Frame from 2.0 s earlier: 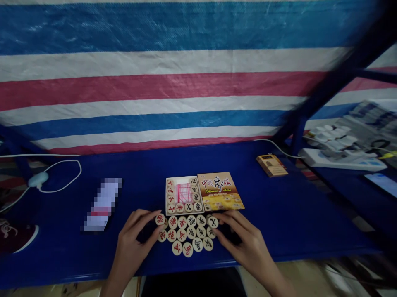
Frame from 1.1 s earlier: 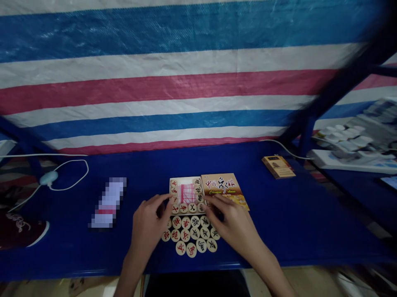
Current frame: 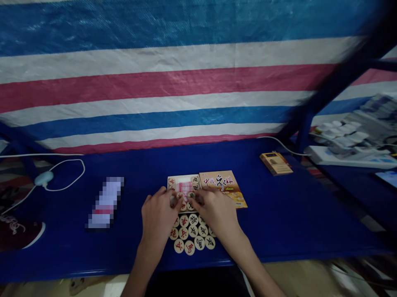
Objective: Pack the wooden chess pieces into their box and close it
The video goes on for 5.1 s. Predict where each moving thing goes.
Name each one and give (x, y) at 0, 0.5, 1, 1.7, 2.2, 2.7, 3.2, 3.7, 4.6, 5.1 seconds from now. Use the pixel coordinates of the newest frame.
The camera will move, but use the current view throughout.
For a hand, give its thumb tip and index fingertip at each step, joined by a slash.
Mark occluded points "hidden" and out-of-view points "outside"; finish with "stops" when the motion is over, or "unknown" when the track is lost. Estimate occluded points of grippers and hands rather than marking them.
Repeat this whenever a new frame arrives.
wooden chess piece with red soldier character: (180, 197) (182, 195) (184, 214) (180, 237) (184, 234) stops
wooden chess piece with black character: (192, 196) (190, 194) (194, 215) (203, 236) (195, 231) stops
wooden chess piece with red horse character: (171, 189) (171, 189) (171, 189) (171, 189) (171, 189) (171, 189) (172, 189) (172, 190) (177, 196) (183, 211)
wooden chess piece with black character: (195, 187) (195, 187) (195, 187) (195, 187) (195, 187) (195, 187) (196, 187) (196, 187) (195, 197) (193, 211)
left hand: (179, 198)/(176, 198) (181, 197)/(179, 192) (182, 219)/(183, 210) (176, 243)/(177, 234) (176, 242)/(182, 235) (170, 204)/(172, 200) (172, 190)/(171, 190) (174, 192)/(173, 186) (175, 203)/(177, 192) (179, 217)/(182, 205)
right hand: (193, 197)/(198, 199) (190, 196)/(195, 194) (198, 223)/(195, 210) (208, 244)/(204, 232) (206, 243)/(196, 225) (206, 207)/(199, 202) (195, 191)/(193, 186) (196, 190)/(196, 186) (200, 203)/(195, 191) (197, 219)/(193, 206)

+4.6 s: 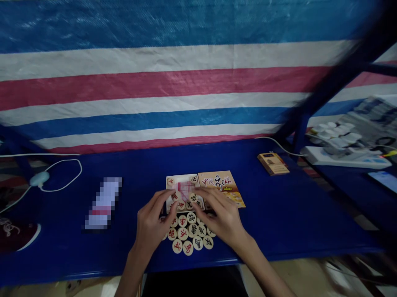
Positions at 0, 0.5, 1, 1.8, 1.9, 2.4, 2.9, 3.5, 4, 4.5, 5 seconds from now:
wooden chess piece with red horse character: (175, 196) (181, 211) (182, 216) (169, 240) (171, 237) (172, 234) stops
wooden chess piece with black character: (193, 197) (191, 212) (192, 214) (206, 238) (206, 235) (202, 231) stops
wooden chess piece with red character: (181, 205) (181, 205) (181, 205) (181, 205) (181, 205) (181, 205) (181, 206) (180, 199) (179, 203) (159, 234) (162, 233)
wooden chess piece with black advisor character: (189, 205) (189, 205) (189, 205) (189, 205) (189, 205) (189, 205) (189, 205) (188, 199) (189, 205) (217, 231) (213, 230)
left hand: (173, 203)/(175, 192) (177, 217)/(180, 206) (181, 222)/(180, 212) (166, 247)/(169, 236) (167, 244)/(170, 233) (163, 236)/(169, 226) (178, 202)/(176, 202) (180, 201)/(178, 201) (179, 210)/(180, 199) (156, 239)/(158, 228) (156, 242)/(161, 226)
right hand: (198, 204)/(193, 192) (195, 220)/(192, 207) (195, 222)/(192, 210) (213, 245)/(206, 232) (212, 244)/(205, 230) (214, 236)/(209, 226) (195, 204)/(193, 205) (187, 203)/(190, 197) (191, 213)/(189, 201) (220, 238)/(217, 227) (221, 241)/(216, 227)

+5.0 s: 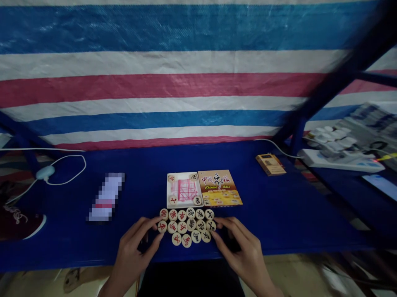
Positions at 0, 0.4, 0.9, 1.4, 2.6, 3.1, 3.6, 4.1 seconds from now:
wooden chess piece with red soldier character: (171, 177) (171, 177) (170, 178) (172, 179) (183, 209) (182, 208) (180, 207) (176, 219)
wooden chess piece with black cannon character: (194, 177) (194, 177) (193, 177) (192, 181) (194, 208) (193, 208) (191, 206) (200, 216)
left hand: (157, 234)/(162, 219) (155, 217)/(158, 209) (171, 178)/(171, 175) (172, 182)/(172, 178) (180, 213)/(184, 202) (179, 212)/(181, 203) (179, 212)/(181, 203) (173, 224)/(176, 213)
right hand: (218, 235)/(214, 222) (220, 220)/(216, 216) (197, 181)/(195, 177) (195, 183)/(193, 180) (198, 214)/(194, 201) (197, 214)/(192, 201) (196, 214)/(190, 201) (203, 225)/(199, 211)

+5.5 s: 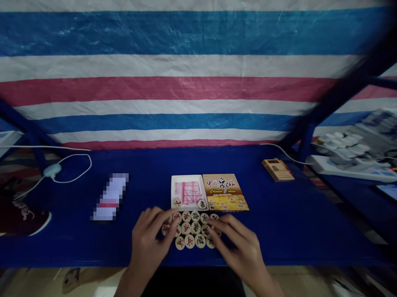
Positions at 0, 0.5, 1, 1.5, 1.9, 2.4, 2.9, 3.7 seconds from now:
wooden chess piece with red advisor character: (177, 202) (176, 201) (177, 197) (179, 192) (183, 206) (185, 208) (186, 212) (177, 228)
wooden chess piece with black general character: (202, 204) (202, 202) (197, 198) (198, 192) (197, 200) (196, 207) (198, 211) (212, 229)
left hand: (173, 219)/(179, 211) (176, 200)/(174, 198) (180, 200)/(176, 197) (178, 196)/(181, 188) (182, 210)/(184, 196) (183, 215)/(189, 204) (184, 219)/(183, 206) (174, 232)/(178, 221)
right hand: (214, 230)/(206, 221) (202, 201)/(200, 202) (197, 201)/(197, 197) (199, 195)/(199, 190) (199, 207)/(194, 197) (199, 215)/(197, 200) (197, 218)/(199, 206) (214, 237)/(213, 224)

